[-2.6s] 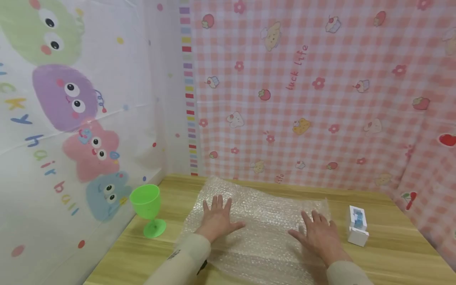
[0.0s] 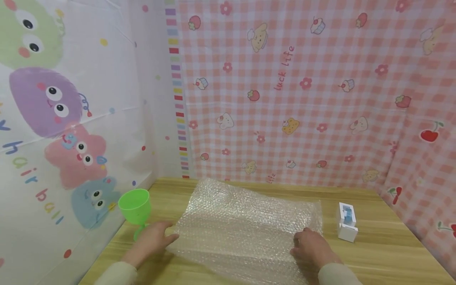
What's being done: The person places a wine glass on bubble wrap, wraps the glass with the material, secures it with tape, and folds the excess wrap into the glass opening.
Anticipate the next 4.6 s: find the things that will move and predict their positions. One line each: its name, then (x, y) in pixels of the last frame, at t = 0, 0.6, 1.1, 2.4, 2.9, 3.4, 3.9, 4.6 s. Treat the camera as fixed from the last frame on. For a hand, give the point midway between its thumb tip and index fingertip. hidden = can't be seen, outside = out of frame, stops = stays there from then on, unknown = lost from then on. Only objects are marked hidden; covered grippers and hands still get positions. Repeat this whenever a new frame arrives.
green plastic wine glass: (138, 213) (138, 213) (138, 213) (139, 212) (145, 206) (166, 190) (197, 183) (236, 193)
left hand: (177, 226) (152, 230) (139, 225) (141, 206) (146, 198) (168, 181) (198, 176) (237, 184)

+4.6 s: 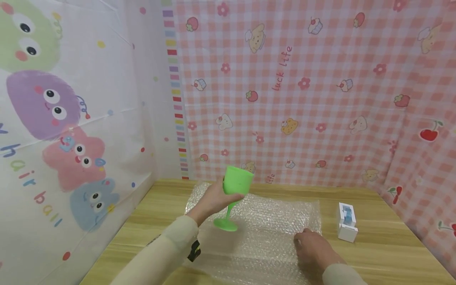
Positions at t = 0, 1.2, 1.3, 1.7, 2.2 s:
green plastic wine glass: (234, 194) (271, 214) (273, 215) (281, 223) (288, 233)
left hand: (236, 185) (274, 207) (274, 209) (282, 216) (289, 223)
right hand: (292, 241) (293, 243) (293, 242) (297, 237) (307, 238)

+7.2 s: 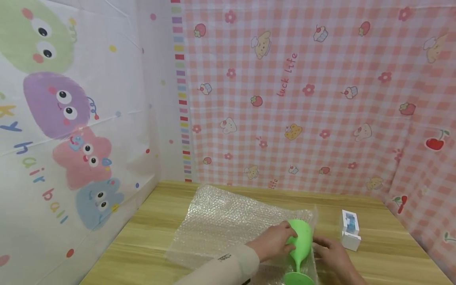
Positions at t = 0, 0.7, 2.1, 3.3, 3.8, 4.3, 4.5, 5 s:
green plastic wine glass: (299, 247) (296, 246) (286, 245) (281, 245) (278, 244) stops
clear bubble wrap sheet: (247, 235) (244, 235) (240, 232) (238, 231) stops
left hand: (292, 238) (290, 232) (279, 229) (277, 225) stops
right hand: (307, 236) (303, 231) (289, 227) (283, 225) (279, 223) stops

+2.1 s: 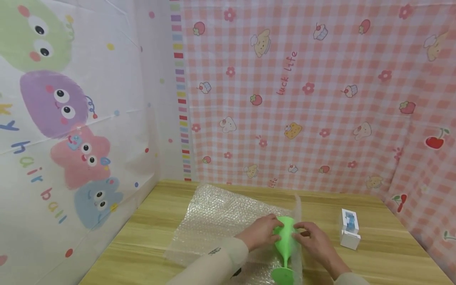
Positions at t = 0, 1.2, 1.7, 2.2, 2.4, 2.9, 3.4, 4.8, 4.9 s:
green plastic wine glass: (286, 245) (281, 244) (277, 244) (277, 243) (277, 243) (276, 243) stops
left hand: (279, 228) (276, 224) (274, 227) (276, 225) (275, 225) (273, 225) (273, 225) (268, 223) (268, 224)
right hand: (289, 226) (282, 224) (278, 223) (278, 223) (279, 222) (276, 223) stops

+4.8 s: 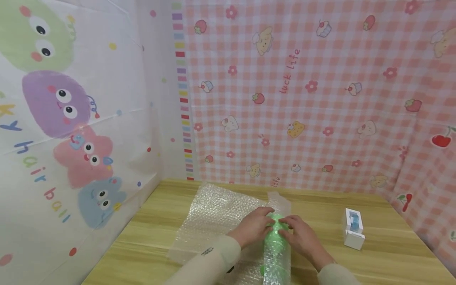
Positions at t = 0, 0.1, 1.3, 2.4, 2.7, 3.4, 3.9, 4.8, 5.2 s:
left hand: (270, 223) (271, 223) (269, 224) (266, 223) (266, 225) (265, 225) (265, 228) (264, 224) (260, 221)
right hand: (275, 223) (276, 223) (273, 222) (270, 221) (268, 223) (268, 224) (267, 225) (265, 226) (263, 226)

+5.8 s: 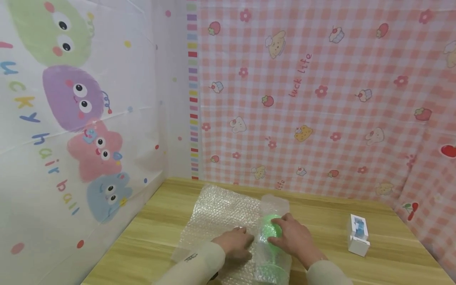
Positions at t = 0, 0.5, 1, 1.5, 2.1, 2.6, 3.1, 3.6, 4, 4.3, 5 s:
left hand: (249, 244) (252, 249) (252, 224) (266, 222) (265, 223) (267, 228) (266, 227) stops

